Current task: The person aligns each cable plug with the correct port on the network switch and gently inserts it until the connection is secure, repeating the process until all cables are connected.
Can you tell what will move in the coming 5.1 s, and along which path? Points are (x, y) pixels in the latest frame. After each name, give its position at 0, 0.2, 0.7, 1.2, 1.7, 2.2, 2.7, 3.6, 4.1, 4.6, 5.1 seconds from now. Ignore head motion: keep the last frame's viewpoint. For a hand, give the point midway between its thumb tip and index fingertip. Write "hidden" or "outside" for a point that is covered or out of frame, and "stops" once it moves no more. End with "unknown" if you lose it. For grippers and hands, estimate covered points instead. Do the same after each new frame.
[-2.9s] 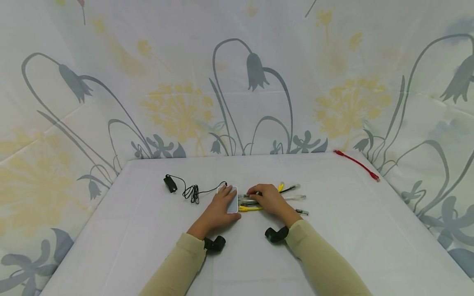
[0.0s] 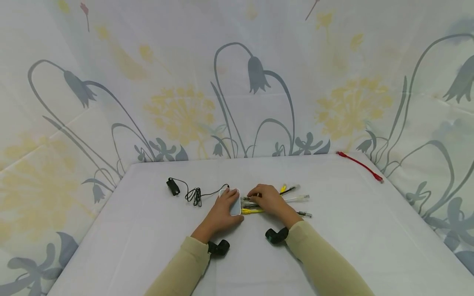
right hand: (251, 196) (252, 195) (262, 185) (277, 176) (296, 172) (309, 172) (321, 169) (344, 171) (359, 173) (368, 179) (370, 180)

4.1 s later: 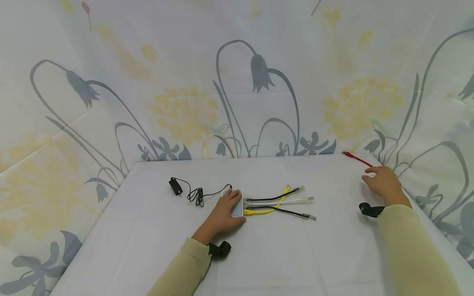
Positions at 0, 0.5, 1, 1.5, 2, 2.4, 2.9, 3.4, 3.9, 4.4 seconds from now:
red network cable: (366, 163) (366, 163) (366, 163) (366, 166) (364, 168) (362, 170) (362, 171) (359, 170) (353, 170) (358, 172)
right hand: (366, 175) (376, 180) (378, 182) (376, 180) (374, 176) (371, 173) (370, 169) (366, 166) (357, 160) (350, 153)

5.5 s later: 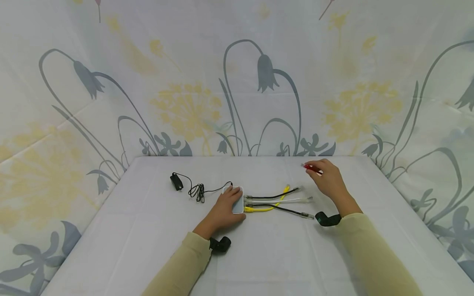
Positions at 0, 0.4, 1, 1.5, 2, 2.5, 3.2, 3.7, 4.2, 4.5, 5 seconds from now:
red network cable: (318, 171) (315, 176) (309, 180) (301, 183) (295, 185) (291, 186) (284, 188) (282, 188) (280, 189) (275, 191) (274, 192)
right hand: (307, 168) (300, 172) (291, 176) (285, 181) (278, 185) (273, 186) (266, 188) (262, 188) (260, 189) (254, 190) (252, 192)

